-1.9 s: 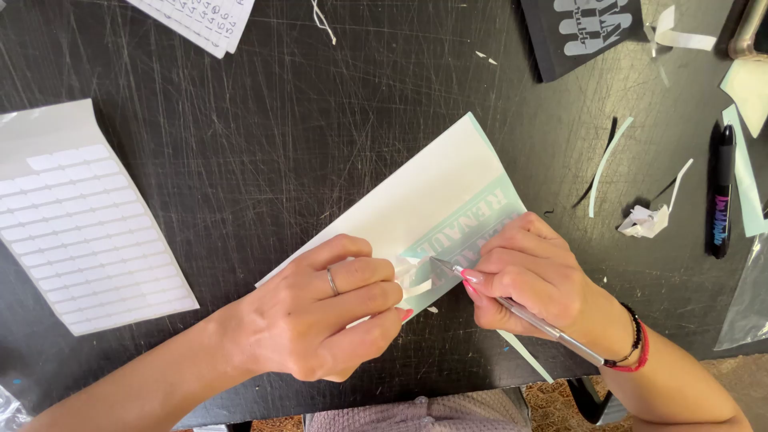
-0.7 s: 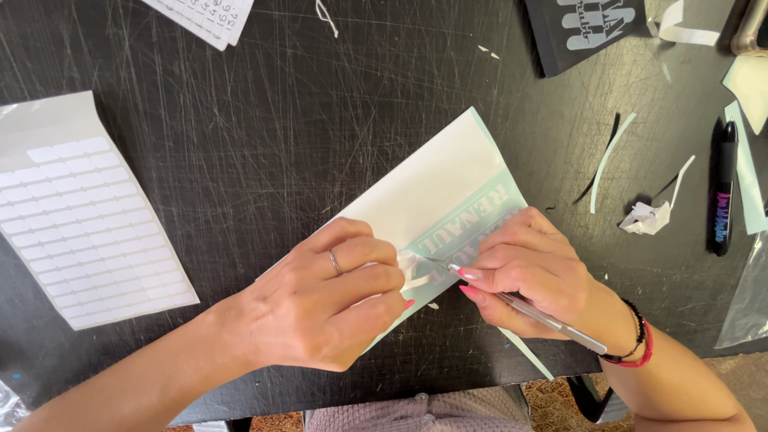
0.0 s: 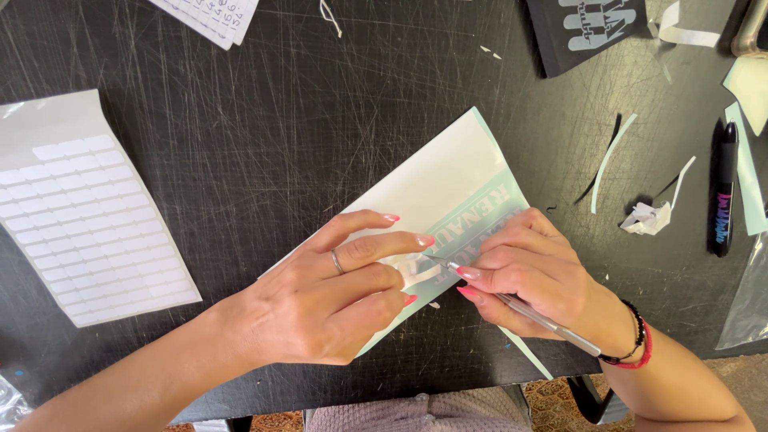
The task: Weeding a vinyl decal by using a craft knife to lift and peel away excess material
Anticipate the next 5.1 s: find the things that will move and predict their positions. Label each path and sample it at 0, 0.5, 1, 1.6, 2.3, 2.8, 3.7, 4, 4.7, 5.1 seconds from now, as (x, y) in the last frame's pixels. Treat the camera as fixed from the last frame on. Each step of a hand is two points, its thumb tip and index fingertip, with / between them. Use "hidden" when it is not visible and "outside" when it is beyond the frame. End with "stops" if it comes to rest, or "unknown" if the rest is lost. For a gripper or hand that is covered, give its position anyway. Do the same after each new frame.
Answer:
left hand: (408, 288)/(387, 306) (410, 285)/(380, 302) (397, 269)/(366, 299) (373, 263)/(358, 297) (385, 274)/(371, 297) (387, 284)/(376, 308) (414, 306)/(371, 324) (416, 341)/(401, 336) (413, 319)/(391, 329) (411, 319)/(389, 326)

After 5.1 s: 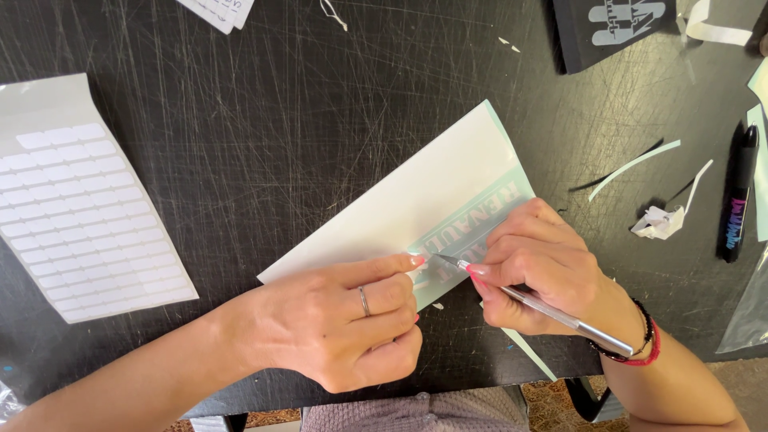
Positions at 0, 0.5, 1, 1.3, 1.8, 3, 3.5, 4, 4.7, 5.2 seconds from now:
silver craft knife: (532, 302) (523, 305) (517, 306) (518, 312) (518, 311) (515, 306) (512, 304) (527, 314) (515, 314) (533, 311)
peeled white vinyl scrap: (416, 271) (413, 275) (407, 274) (411, 273) (413, 272) (413, 270) (413, 271) (413, 271) (402, 276) (393, 285)
left hand: (418, 326)/(394, 332) (418, 319)/(384, 329) (384, 297)/(374, 321) (384, 297)/(371, 322) (393, 301)/(382, 319) (396, 298)/(381, 318) (395, 298)/(381, 315) (396, 299)/(381, 319) (383, 289)/(365, 315) (377, 295)/(360, 318)
right hand: (475, 280)/(491, 282) (467, 285)/(481, 283) (464, 278)/(482, 284) (466, 283)/(484, 290) (465, 275)/(482, 285) (464, 276)/(479, 282) (460, 268)/(480, 280) (473, 280)/(488, 288) (467, 278)/(477, 285) (479, 288)/(489, 287)

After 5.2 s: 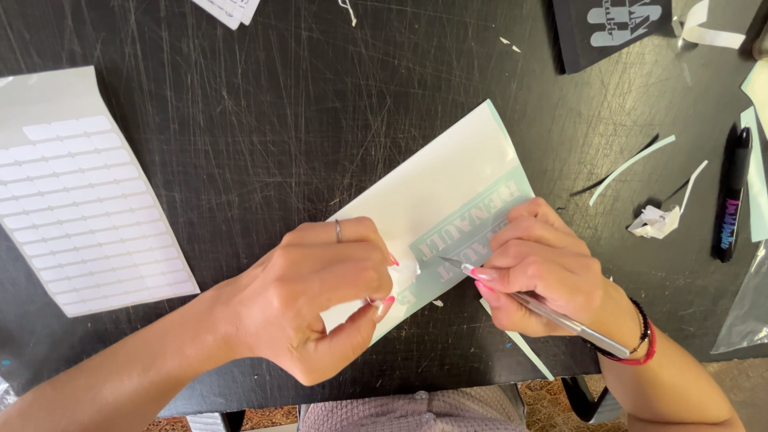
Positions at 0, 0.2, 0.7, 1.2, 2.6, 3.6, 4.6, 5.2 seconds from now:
silver craft knife: (534, 306) (520, 309) (495, 315) (504, 306) (633, 431) (657, 431) (690, 272) outside
mint and white RENAULT decal sheet: (414, 222) (413, 224) (410, 222) (406, 221) (409, 235) (409, 235) (441, 221) (442, 217)
peeled white vinyl scrap: (397, 278) (394, 282) (403, 301) (399, 331) (526, 413) (585, 393) (663, 224) (660, 216)
left hand: (381, 288)/(364, 310) (382, 290)/(363, 309) (406, 322)/(390, 333) (393, 342)/(402, 353) outside outside/(614, 396) (461, 298)/(436, 208) (430, 283)/(435, 180)
right hand: (480, 284)/(491, 282) (468, 280)/(480, 285) (446, 301)/(435, 280) (461, 289)/(441, 260) (547, 404)/(576, 404) (573, 390)/(618, 398) (652, 229)/(667, 220) (729, 274)/outside

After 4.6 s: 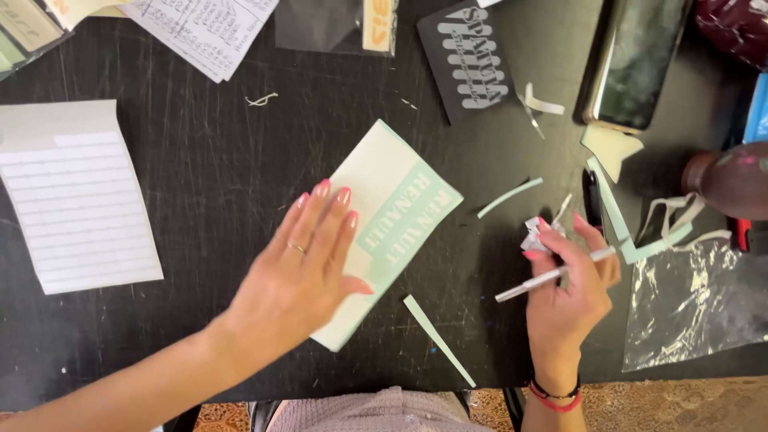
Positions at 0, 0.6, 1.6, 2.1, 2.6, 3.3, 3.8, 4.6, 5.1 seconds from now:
silver craft knife: (557, 274) (609, 283) (512, 365) (498, 355) (640, 361) (415, 261) (406, 270) (394, 255) (387, 254)
mint and white RENAULT decal sheet: (366, 230) (369, 230) (413, 220) (418, 211) (418, 211) (427, 224) stops
long mint backing strip: (437, 340) (437, 340) (437, 340) (489, 318) (565, 305) stops
left hand: (378, 292)/(352, 211) (353, 278)/(353, 191) (420, 336)/(381, 263) outside/(502, 422) unknown
right hand: (528, 241)/(538, 234) (569, 266)/(604, 257) (486, 375)/(490, 322) (482, 349)/(469, 318) (629, 356)/(631, 308) (385, 237)/(388, 224) (381, 247)/(383, 235) (373, 239)/(371, 226) (369, 240)/(366, 228)

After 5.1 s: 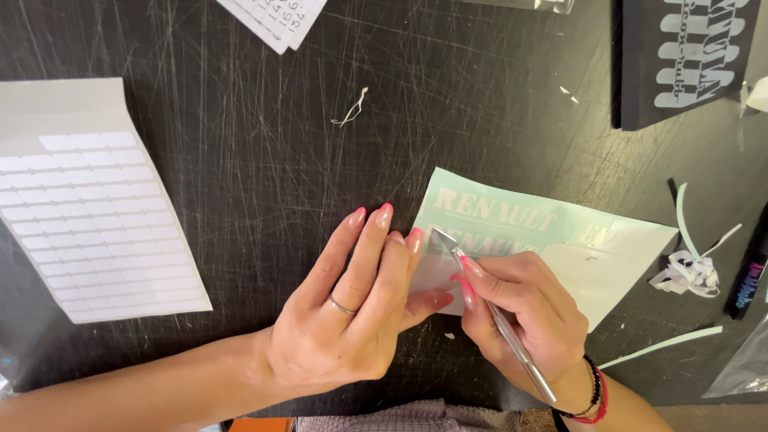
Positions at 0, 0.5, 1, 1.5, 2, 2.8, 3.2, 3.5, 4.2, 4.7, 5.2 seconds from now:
silver craft knife: (496, 314) (507, 330) (512, 331) (574, 354) (544, 338) (547, 337) (569, 336) (555, 335) (549, 336) (558, 339) (552, 333)
left hand: (455, 295)/(415, 232) (454, 298)/(419, 232) (451, 291)/(423, 239) (454, 294)/(455, 270) (484, 304)/(484, 250) (481, 298)/(485, 250) (478, 295)/(490, 252) (475, 294)/(484, 253) stops
right hand: (467, 285)/(468, 272) (479, 298)/(477, 287) (485, 302)/(480, 285) (523, 297)/(521, 295) (504, 282)/(512, 285) (507, 280)/(514, 287) (516, 289)/(528, 281) (512, 274)/(518, 283) (505, 275)/(514, 285) (506, 281)/(507, 303) (507, 281)/(512, 284)

